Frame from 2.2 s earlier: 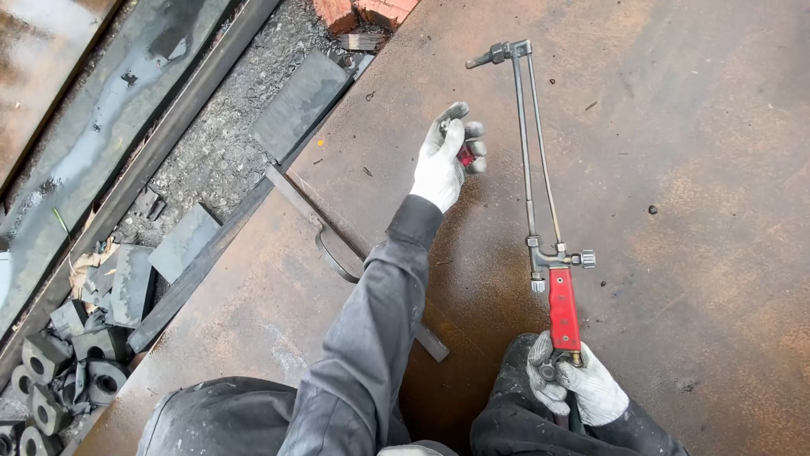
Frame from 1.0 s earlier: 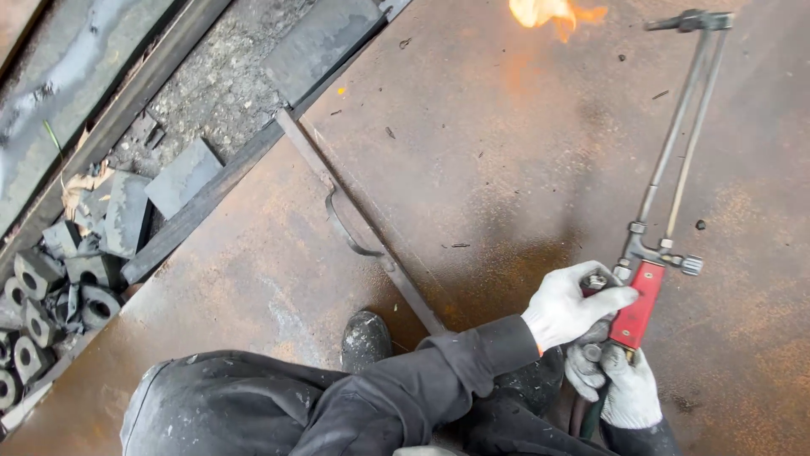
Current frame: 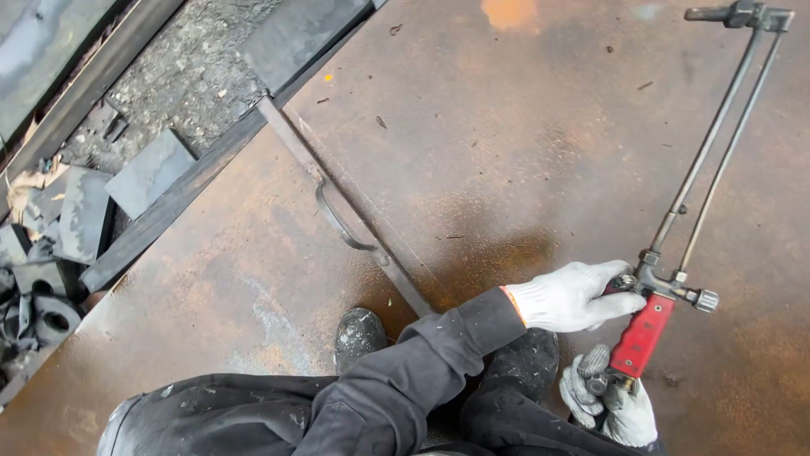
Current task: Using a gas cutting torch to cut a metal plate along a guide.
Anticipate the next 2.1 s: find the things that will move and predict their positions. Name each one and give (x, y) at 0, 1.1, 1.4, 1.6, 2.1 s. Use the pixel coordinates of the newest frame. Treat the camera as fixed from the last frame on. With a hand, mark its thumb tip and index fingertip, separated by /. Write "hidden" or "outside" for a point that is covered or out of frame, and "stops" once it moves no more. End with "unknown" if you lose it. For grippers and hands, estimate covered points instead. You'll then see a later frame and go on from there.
red-handled gas cutting torch: (662, 288) (592, 283) (587, 279) (592, 281) (578, 286)
small red lighter: (620, 285) (550, 94) (542, 100) (538, 139) (547, 292)
left hand: (640, 306)/(617, 296) (541, 57)/(571, 72) (529, 85)/(557, 95) (526, 122)/(557, 136) (575, 301)/(569, 304)
right hand: (627, 387)/(593, 379) (562, 377)/(556, 357) (558, 377)/(544, 365) (563, 374)/(547, 360) (547, 364)/(539, 365)

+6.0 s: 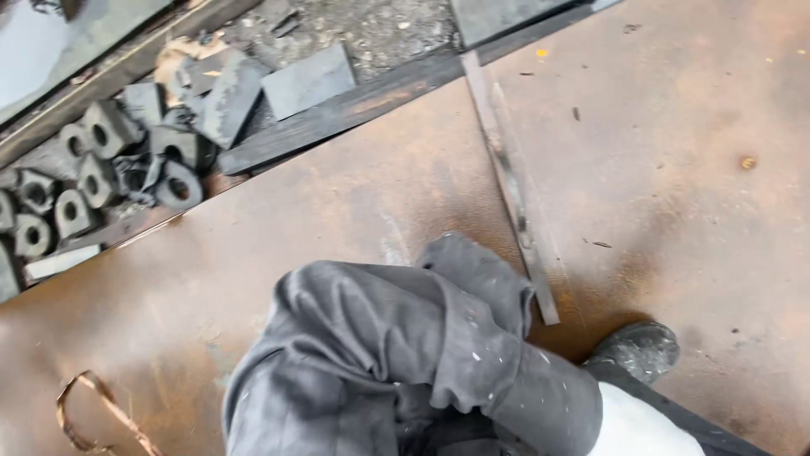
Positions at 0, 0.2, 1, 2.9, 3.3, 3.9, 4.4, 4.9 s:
red-handled gas cutting torch: hidden hidden outside hidden hidden (761, 406) (591, 209) (597, 220)
steel guide bar with curved handle: (510, 186) (510, 186) (514, 216) (533, 211) (544, 215) (537, 213) (573, 193) (573, 193)
left hand: (662, 446)/(697, 438) (627, 280)/(636, 246) (506, 192)/(520, 218) (507, 182)/(529, 207) (514, 189)/(539, 199) (518, 200)/(531, 204) (623, 226)/(627, 176) (614, 214)/(626, 191)

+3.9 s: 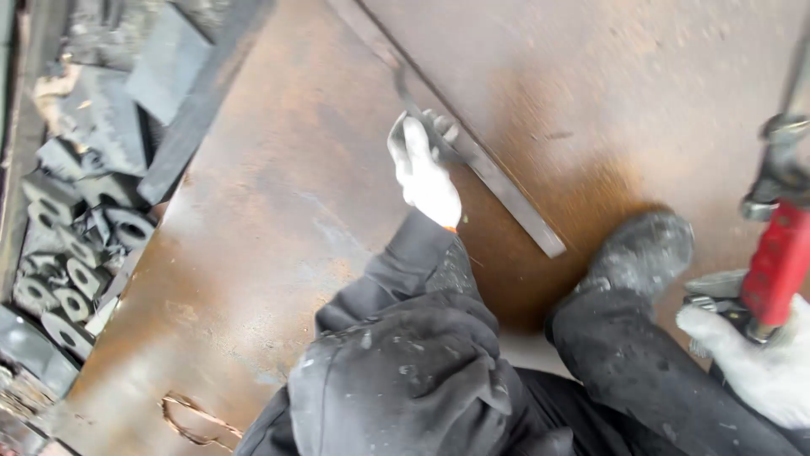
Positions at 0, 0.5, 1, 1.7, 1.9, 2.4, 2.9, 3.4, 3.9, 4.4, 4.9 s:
red-handled gas cutting torch: (792, 190) (495, 73) (501, 88) (508, 84) (507, 83) (507, 85) (510, 95) (520, 93) (529, 81) (531, 75) (532, 75)
steel guide bar with curved handle: (437, 117) (465, 68) stops
left hand: (401, 120)/(420, 113) (517, 89)/(484, 22) (509, 73)/(507, 35) (508, 79)/(497, 30) (506, 79)/(499, 32) (503, 83)/(500, 41) (505, 88)/(501, 46) (518, 85)/(512, 36) (532, 73)/(528, 28) (534, 65)/(529, 20) (536, 64)/(531, 19)
right hand: (687, 316)/(699, 302) (527, 174)/(565, 150) (533, 177)/(566, 156) (539, 179)/(568, 156) (539, 179)/(567, 158) (538, 182)/(569, 161) (541, 187)/(571, 164) (552, 183)/(583, 159) (560, 177)/(582, 161) stops

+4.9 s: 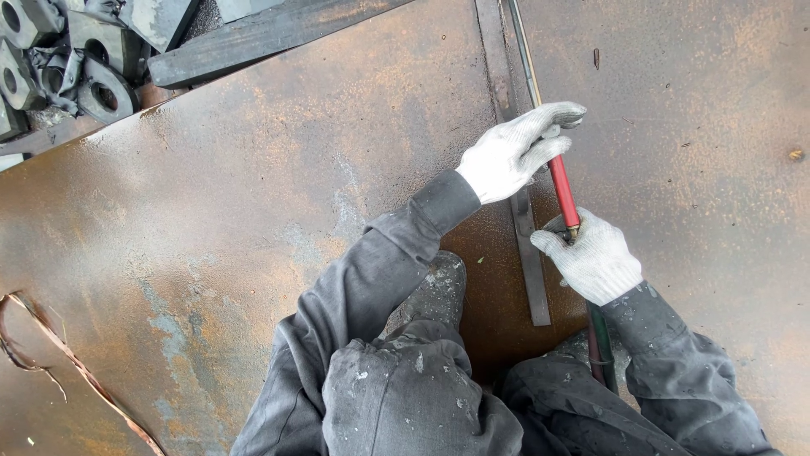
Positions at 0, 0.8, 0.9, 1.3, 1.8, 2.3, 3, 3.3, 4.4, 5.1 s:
left hand: (565, 146)/(576, 109) (567, 147)/(578, 110) (567, 146)/(578, 110) (567, 145)/(577, 110) (565, 144)/(577, 109) (567, 147)/(578, 123) (572, 158)/(573, 120) stops

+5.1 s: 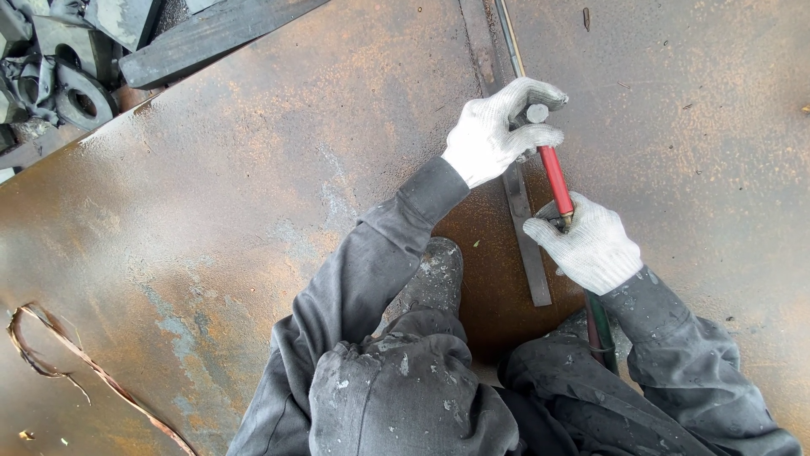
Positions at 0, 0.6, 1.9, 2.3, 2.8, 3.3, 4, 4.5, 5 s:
red-handled gas cutting torch: (543, 139) (544, 142) (533, 151) (535, 151) (540, 155) (541, 158) stops
left hand: (558, 140)/(557, 97) (558, 143)/(557, 100) (546, 151)/(549, 115) (550, 154)/(551, 116) (553, 159)/(554, 117) (554, 163)/(554, 120) stops
right hand: (529, 227)/(552, 226) (528, 229)/(550, 226) (523, 238)/(550, 222) (524, 239)/(553, 227) (524, 240)/(554, 234) (524, 242)/(554, 237) stops

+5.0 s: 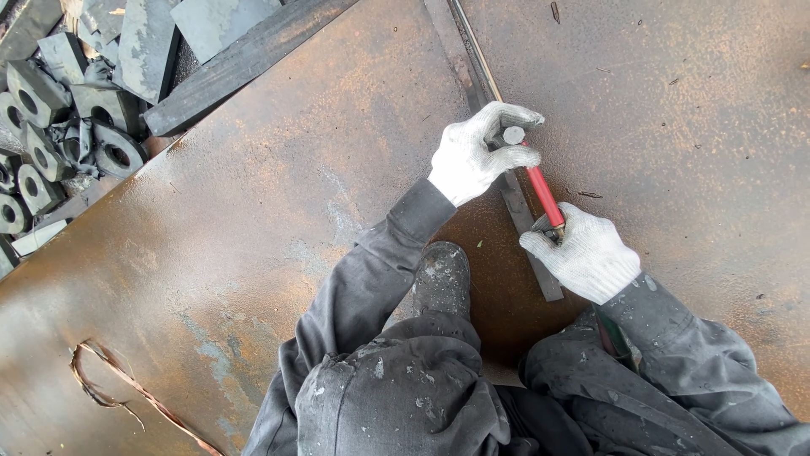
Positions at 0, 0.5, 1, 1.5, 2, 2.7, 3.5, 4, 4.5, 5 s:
red-handled gas cutting torch: (526, 156) (528, 157) (531, 158) (533, 159) (534, 161) (535, 163) (537, 166) stops
left hand: (536, 159)/(533, 117) (538, 159)/(534, 118) (542, 162)/(539, 119) (545, 165)/(541, 121) (546, 166)/(542, 123) (547, 167)/(543, 125) (547, 172)/(544, 129) stops

